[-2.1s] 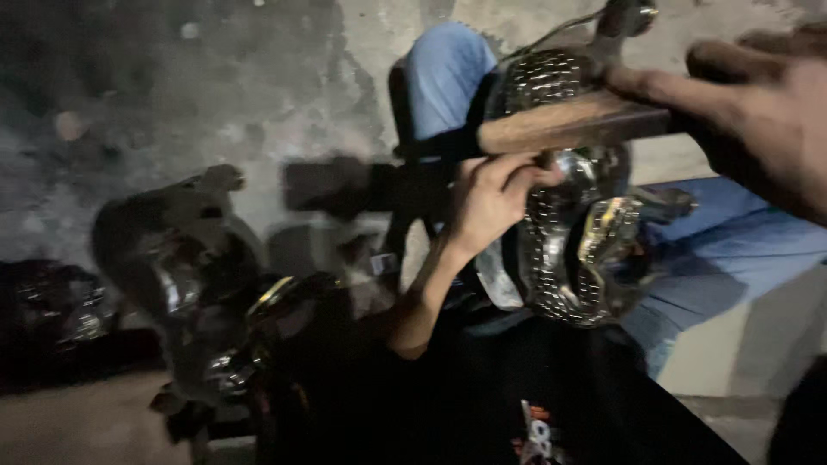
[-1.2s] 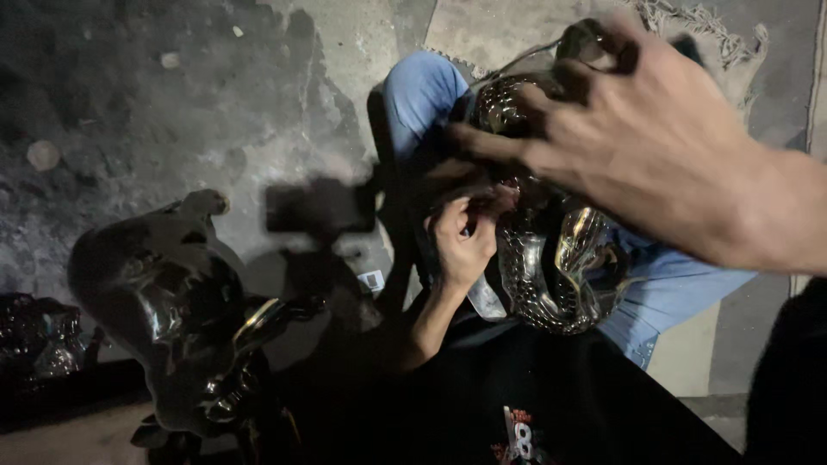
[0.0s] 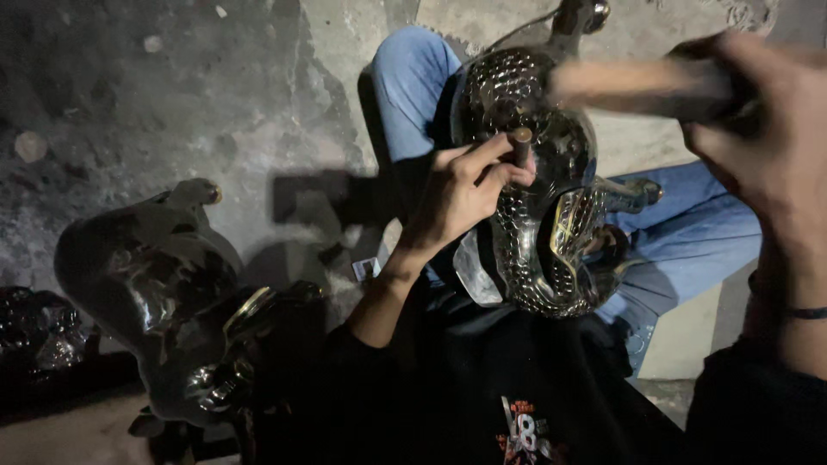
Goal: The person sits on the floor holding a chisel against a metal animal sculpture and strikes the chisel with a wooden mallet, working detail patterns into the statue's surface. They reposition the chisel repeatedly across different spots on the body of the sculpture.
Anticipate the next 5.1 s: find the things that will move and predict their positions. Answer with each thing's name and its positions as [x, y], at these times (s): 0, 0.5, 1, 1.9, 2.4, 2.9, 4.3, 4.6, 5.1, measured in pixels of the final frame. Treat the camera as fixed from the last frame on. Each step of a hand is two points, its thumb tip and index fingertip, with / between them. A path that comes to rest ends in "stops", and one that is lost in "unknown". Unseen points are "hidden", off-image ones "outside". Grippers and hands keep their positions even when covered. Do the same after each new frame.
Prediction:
flat wooden mallet: [659, 88] [616, 93] [653, 52] [495, 117] [506, 113] [586, 60] [716, 152] [655, 184] [685, 177]
small metal chisel: [522, 146] [538, 146] [531, 151] [494, 162] [488, 164] [503, 158] [586, 180] [578, 188] [568, 165]
left hand: [514, 162]/[529, 147] [523, 164]/[531, 147] [514, 168]/[531, 149] [499, 168]/[508, 162] [509, 177]/[510, 170] [510, 170]/[517, 163] [553, 189]/[582, 171] [561, 199]/[600, 178] [560, 182]/[584, 170]
right hand: [667, 116]/[679, 67] [665, 138]/[647, 83] [613, 123]/[614, 54] [583, 71]/[530, 50] [600, 88]/[558, 58] [636, 83]/[611, 11] [676, 175]/[685, 135] [673, 202]/[706, 148] [685, 215]/[696, 184]

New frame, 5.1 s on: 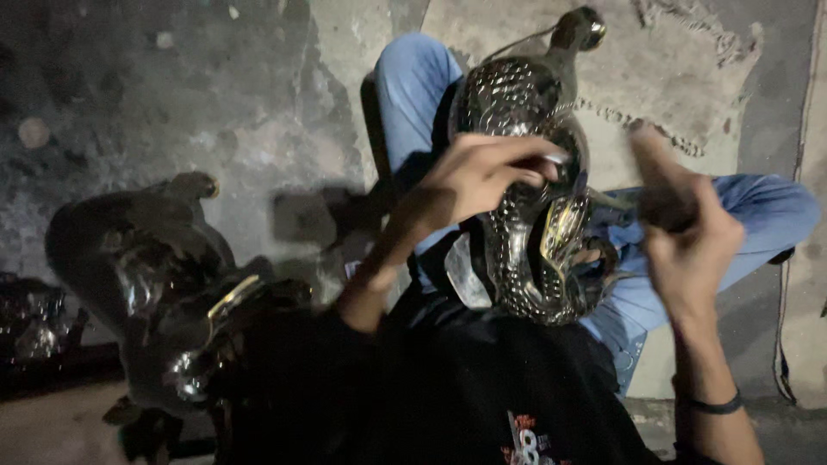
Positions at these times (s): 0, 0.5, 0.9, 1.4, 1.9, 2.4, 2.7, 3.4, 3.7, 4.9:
flat wooden mallet: [662, 178] [744, 132] [622, 100] [501, 117] [507, 137] [538, 108] [546, 94] [580, 114] [728, 151] [754, 191]
small metal chisel: [548, 158] [491, 161] [494, 164] [489, 165] [483, 175] [488, 174] [492, 170] [540, 159] [572, 172] [586, 190]
left hand: [540, 174]/[563, 163] [499, 171]/[504, 166] [489, 173]/[502, 168] [490, 178]/[494, 176] [491, 186]/[493, 188] [499, 183]/[500, 177] [500, 180]/[501, 177] [523, 175]/[536, 158] [542, 181]/[559, 162] [555, 192]/[597, 176]
right hand: [661, 216]/[672, 185] [681, 174]/[703, 169] [635, 131]/[661, 113] [611, 120]/[572, 70] [610, 108]/[570, 76] [620, 139]/[610, 96] [622, 130]/[609, 69] [670, 144]/[644, 94] [695, 173]/[728, 127] [691, 213]/[710, 196]

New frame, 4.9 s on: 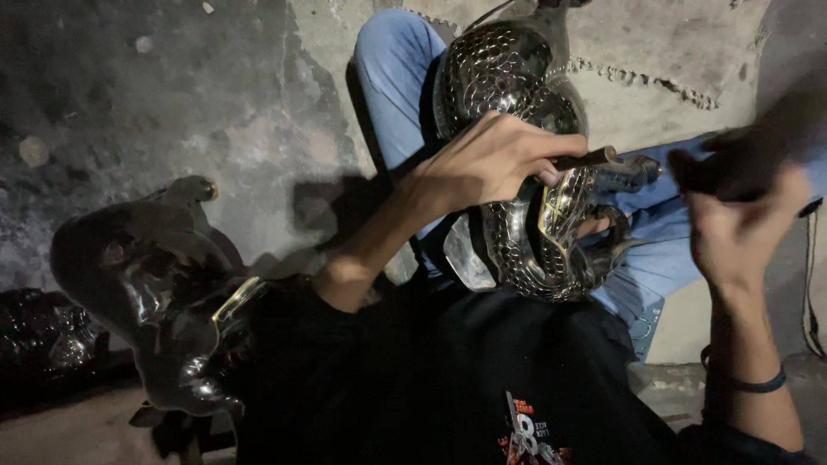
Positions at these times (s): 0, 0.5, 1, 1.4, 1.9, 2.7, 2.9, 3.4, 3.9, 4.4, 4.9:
flat wooden mallet: [762, 145] [653, 167] [694, 63] [621, 77] [556, 125] [547, 120] [520, 154] [538, 119] outside [558, 93] [522, 137]
small metal chisel: [581, 160] [577, 163] [499, 134] [513, 144] hidden hidden hidden [502, 169] [495, 153] [502, 151] [532, 142]
left hand: [549, 165]/[592, 144] [557, 170]/[590, 149] [522, 149]/[521, 140] [514, 154]/[522, 152] [459, 187]/[460, 186] [430, 205]/[424, 199] [412, 215]/[403, 208] [526, 168]/[520, 156] [522, 162]/[518, 154] [521, 160]/[523, 159] [528, 152]/[533, 154]
right hand: [695, 175]/[715, 155] [659, 188]/[683, 172] [652, 127]/[692, 117] [686, 142]/[694, 45] [655, 129]/[573, 78] [639, 141]/[580, 69] [651, 109]/[546, 97] [715, 60]/[591, 58] [771, 50]/outside [693, 95]/[617, 32] [626, 162]/[533, 89]

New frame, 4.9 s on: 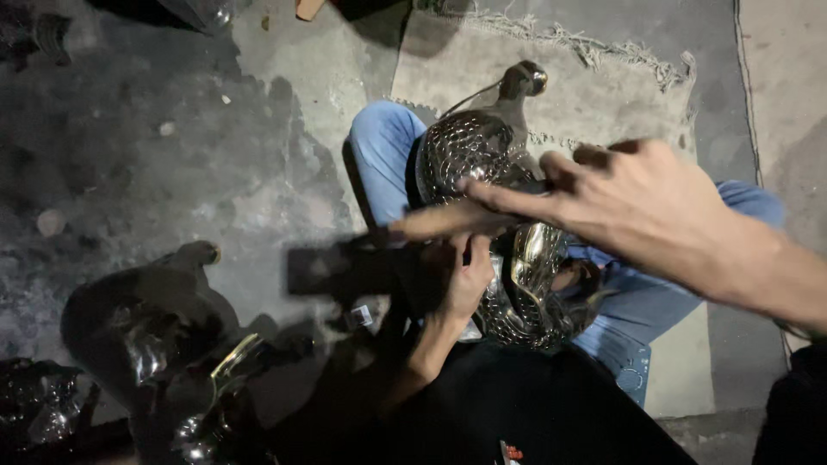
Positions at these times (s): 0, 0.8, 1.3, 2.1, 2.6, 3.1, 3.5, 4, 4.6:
flat wooden mallet: [478, 216] [622, 152] [644, 182] [602, 205] [588, 183] [541, 152] [491, 159] [465, 258] [521, 235]
small metal chisel: [490, 218] [531, 205] [549, 208] [558, 220] [489, 211] [472, 249] [473, 251] hidden hidden
left hand: [489, 225]/[492, 227] [517, 227]/[523, 200] [514, 222]/[554, 196] [532, 236]/[561, 210] [495, 223]/[501, 204] [481, 246]/[483, 242] [478, 249]/[484, 245] [483, 258]/[481, 255] [449, 247]/[438, 247]
right hand: [564, 234]/[481, 180] [632, 217]/[612, 143] [639, 228]/[668, 170] [608, 247]/[632, 187] [594, 236]/[604, 170] [587, 200]/[563, 128] [556, 194]/[501, 145] [565, 197]/[466, 230] [610, 233]/[545, 194]

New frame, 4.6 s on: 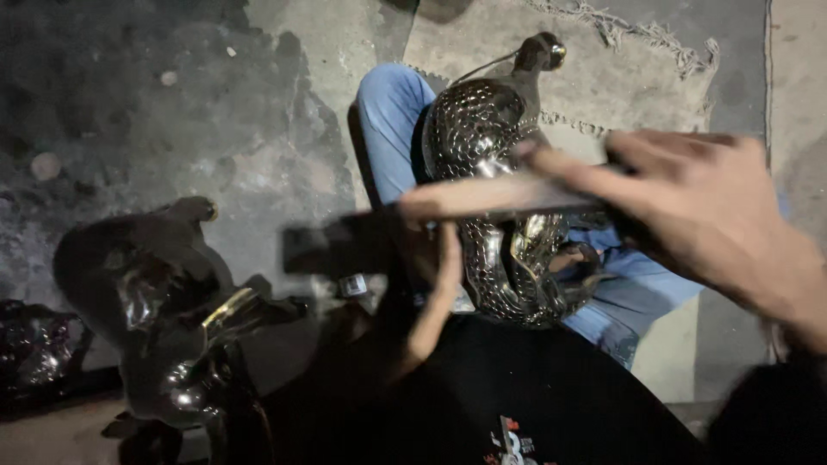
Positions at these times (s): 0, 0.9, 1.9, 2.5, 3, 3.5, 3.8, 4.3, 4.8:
flat wooden mallet: [517, 195] [607, 119] [644, 147] [662, 190] [653, 186] [611, 201] [682, 179] [667, 191] [696, 221]
small metal chisel: hidden [488, 182] [559, 171] [573, 192] [576, 196] [562, 197] [490, 97] [558, 201] [560, 205]
left hand: [445, 210]/[433, 210] [505, 191]/[501, 188] [534, 182]/[555, 170] [548, 207]/[571, 186] [546, 197]/[585, 185] [542, 197]/[565, 188] [507, 131]/[510, 103] [534, 210]/[565, 187] [531, 212]/[557, 206]
right hand: [605, 199]/[544, 152] [635, 141]/[650, 109] [653, 182]/[648, 145] [626, 223]/[636, 184] [615, 215]/[631, 187] [615, 218]/[627, 198] [621, 206]/[643, 198] [614, 211]/[634, 203] [645, 210]/[671, 202]

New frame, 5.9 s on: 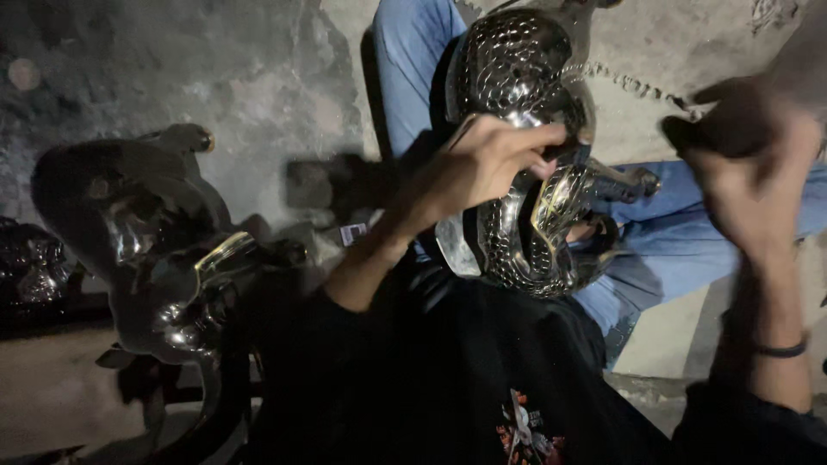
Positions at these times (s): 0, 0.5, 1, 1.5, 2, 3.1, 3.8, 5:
flat wooden mallet: [762, 103] [609, 43] [474, 129] [570, 134] [602, 56] [645, 68] [473, 170] [526, 125]
small metal chisel: [558, 145] [524, 147] [517, 156] [515, 159] [512, 162] [478, 169] hidden hidden
left hand: [533, 153]/[566, 129] [515, 163]/[524, 159] [515, 164]/[521, 160] [523, 165]/[526, 161] [520, 162]/[525, 157] [506, 175]/[505, 172] [495, 187]/[505, 184] [392, 192]/[393, 186]
right hand: [684, 137]/[722, 117] [662, 86]/[636, 22] [605, 92]/[564, 51] [671, 103]/[637, 62] [700, 86]/[687, 28] [674, 94]/[669, 44] [565, 121]/[508, 86] [636, 78]/[537, 47]

